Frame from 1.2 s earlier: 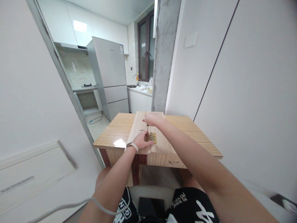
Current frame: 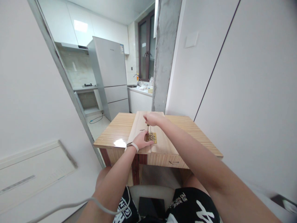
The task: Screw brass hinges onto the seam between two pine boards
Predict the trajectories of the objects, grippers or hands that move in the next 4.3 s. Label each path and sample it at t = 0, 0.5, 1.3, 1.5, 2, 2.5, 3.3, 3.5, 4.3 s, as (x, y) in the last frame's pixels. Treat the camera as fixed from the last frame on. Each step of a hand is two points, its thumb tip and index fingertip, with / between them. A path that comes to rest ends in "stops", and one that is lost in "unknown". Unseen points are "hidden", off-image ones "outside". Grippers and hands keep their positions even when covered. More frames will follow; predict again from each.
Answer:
yellow and black screwdriver: (148, 125) (148, 125) (149, 126) (148, 126) (148, 125) (149, 126) (153, 123) (162, 129) (166, 131)
small dark screw: hidden hidden hidden hidden (148, 134) (148, 134) (146, 130) (144, 130) hidden
left hand: (154, 142)/(150, 135) (154, 142)/(151, 135) (154, 142)/(151, 134) (154, 142)/(151, 135) (153, 141)/(150, 135) (148, 136)/(151, 135) (146, 131)/(147, 132) (142, 132)/(144, 131) (144, 134)/(147, 133)
right hand: (147, 123)/(146, 121) (142, 121)/(149, 120) (143, 121)/(148, 121) (145, 122)/(148, 121) (151, 125)/(147, 124) (147, 125)/(148, 122) (155, 122)/(154, 123) (165, 129)/(164, 130) (167, 130)/(167, 129)

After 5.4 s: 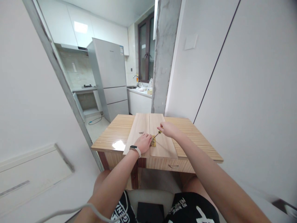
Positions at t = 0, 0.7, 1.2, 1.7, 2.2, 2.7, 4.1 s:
left hand: (152, 139)/(153, 139) (151, 140)/(153, 140) (151, 140)/(153, 139) (154, 134)/(154, 129) (158, 131)/(159, 125) (159, 133)/(160, 126) (159, 132)/(158, 128)

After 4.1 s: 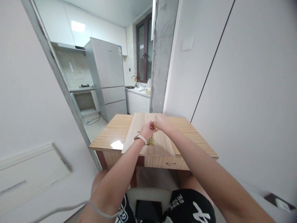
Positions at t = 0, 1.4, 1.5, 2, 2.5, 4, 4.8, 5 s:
left hand: (157, 130)/(156, 127) (158, 131)/(158, 126) (158, 130)/(158, 126) (157, 131)/(157, 128) (158, 132)/(156, 127) (155, 148)/(151, 135) stops
right hand: (154, 122)/(156, 123) (156, 122)/(159, 122) (157, 122)/(158, 122) (156, 125)/(157, 122) (156, 122)/(159, 123) (153, 126)/(157, 125) (157, 129)/(158, 127) (154, 125)/(161, 129)

